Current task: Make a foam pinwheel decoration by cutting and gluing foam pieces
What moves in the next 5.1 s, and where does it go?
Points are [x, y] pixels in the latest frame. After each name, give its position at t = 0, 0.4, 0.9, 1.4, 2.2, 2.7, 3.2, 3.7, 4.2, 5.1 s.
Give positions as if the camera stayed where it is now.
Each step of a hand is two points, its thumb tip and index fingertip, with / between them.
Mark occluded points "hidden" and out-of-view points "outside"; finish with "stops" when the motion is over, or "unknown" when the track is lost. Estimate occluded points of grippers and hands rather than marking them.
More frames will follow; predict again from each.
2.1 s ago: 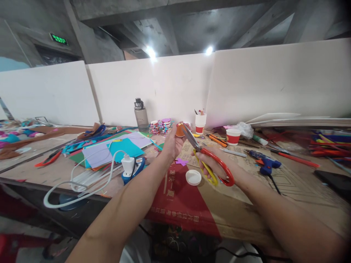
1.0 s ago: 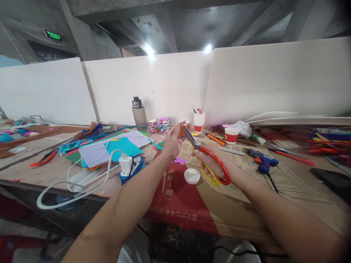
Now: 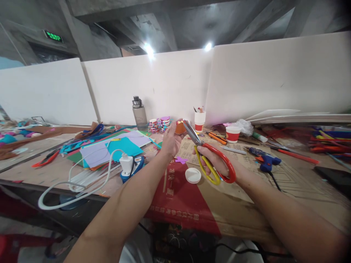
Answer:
red and yellow handled scissors: [204, 150] [205, 150] [205, 150] [205, 150] [204, 149] [205, 145] [206, 141] [205, 142] [205, 142] [207, 144]
left hand: [176, 121]/[181, 121] [176, 121]/[181, 121] [178, 121]/[182, 122] [179, 121]/[184, 122] [179, 121]/[183, 124] [173, 118]/[176, 127] [181, 127]/[180, 127] stops
right hand: [195, 149]/[199, 159] [195, 148]/[203, 160] [195, 148]/[203, 161] [195, 147]/[199, 157] [196, 151]/[199, 157] [207, 150]/[199, 144] [209, 146]/[205, 139] [208, 146]/[203, 139] [206, 147]/[201, 138] [208, 148]/[203, 140]

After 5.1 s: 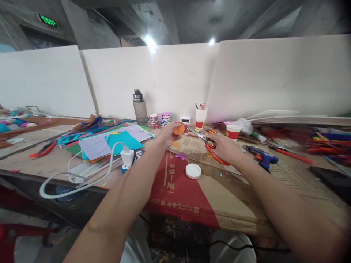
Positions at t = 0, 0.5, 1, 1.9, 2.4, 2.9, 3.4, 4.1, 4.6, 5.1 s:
left hand: [182, 124]/[181, 124] [184, 124]/[183, 123] [186, 124]/[184, 124] [186, 126]/[185, 126] [185, 127]/[184, 127] [187, 128]/[186, 128] [187, 129]/[186, 128] [184, 126]/[182, 124] [187, 127]/[185, 126] [185, 128]/[184, 128]

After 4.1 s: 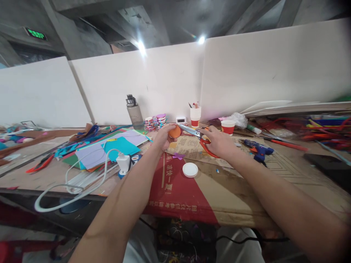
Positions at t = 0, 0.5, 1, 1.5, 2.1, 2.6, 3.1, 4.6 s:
red and yellow handled scissors: [200, 136] [200, 136] [200, 137] [203, 137] [202, 136] [201, 137] [201, 137] [207, 143]
right hand: [206, 140]/[200, 132] [209, 140]/[201, 133] [209, 141]/[199, 134] [211, 140]/[202, 131] [209, 138]/[201, 130] [208, 139]/[200, 133] [209, 139]/[200, 133] [207, 146]/[207, 144]

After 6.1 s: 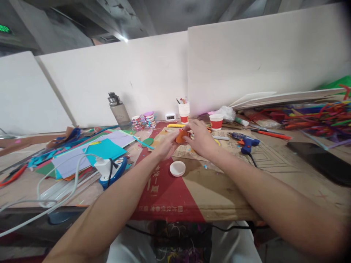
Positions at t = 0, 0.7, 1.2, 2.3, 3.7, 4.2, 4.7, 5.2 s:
red and yellow handled scissors: hidden [193, 147] [193, 147] [193, 147] [193, 147] [196, 146] [192, 141] [182, 126]
orange and green foam disc: [182, 136] [182, 132] [182, 129] [187, 148] stops
purple foam disc: hidden [175, 135] [173, 135] [167, 133] [178, 140] [163, 129] [163, 125] [174, 128]
left hand: [183, 131]/[186, 132] [176, 127]/[180, 127] [182, 132]/[180, 129] [172, 128]/[171, 128] [185, 136]/[185, 136] [165, 124]/[161, 125] [166, 126]/[159, 124] [177, 129]/[170, 128]
right hand: [187, 136]/[183, 133] [186, 134]/[185, 131] [182, 130]/[185, 133] [194, 146]/[187, 149] [191, 128]/[192, 131] [204, 145]/[204, 142] [198, 144]/[196, 137] [180, 132]/[184, 127]

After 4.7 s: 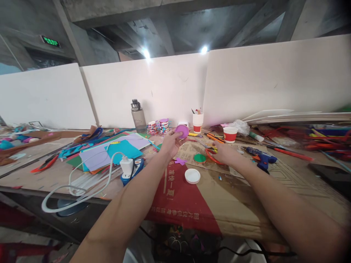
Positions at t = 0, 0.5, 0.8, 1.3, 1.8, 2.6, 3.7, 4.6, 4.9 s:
red and yellow handled scissors: [208, 150] [206, 135] [210, 135] [206, 137] [208, 137] [203, 146] [200, 150] stops
purple foam disc: [182, 131] [192, 135] [198, 137] [196, 143] [194, 139] [179, 131] [180, 133] stops
left hand: [184, 133]/[178, 131] [194, 136]/[188, 135] [202, 142]/[196, 136] [193, 133]/[201, 133] [190, 130]/[199, 132] [176, 126]/[182, 121] [180, 128]/[184, 124] [182, 129]/[186, 126] [183, 130]/[186, 126]
right hand: [212, 154]/[210, 147] [199, 140]/[201, 135] [200, 143]/[204, 133] [200, 141]/[201, 134] [199, 139]/[202, 141] [196, 150]/[197, 151] [190, 156]/[202, 162] [192, 154]/[201, 161] [194, 155]/[202, 161]

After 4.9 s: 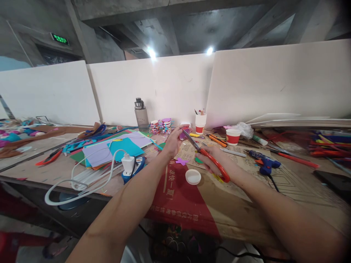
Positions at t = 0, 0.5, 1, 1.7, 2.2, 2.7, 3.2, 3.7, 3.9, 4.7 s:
red and yellow handled scissors: [202, 151] [203, 152] [203, 151] [204, 151] [204, 151] [204, 151] [208, 144] stops
left hand: [185, 130]/[188, 126] [181, 128]/[185, 124] [182, 130]/[188, 125] [183, 130]/[189, 126] [183, 130]/[188, 126] [182, 129]/[187, 125] [179, 123]/[181, 129] [186, 129]/[182, 129] [188, 130]/[185, 131] [189, 132]/[185, 133]
right hand: [195, 156]/[203, 162] [192, 156]/[199, 160] [195, 153]/[202, 160] [196, 154]/[202, 160] [197, 155]/[203, 161] [195, 153]/[204, 160] [204, 148]/[201, 143] [210, 149]/[205, 139] stops

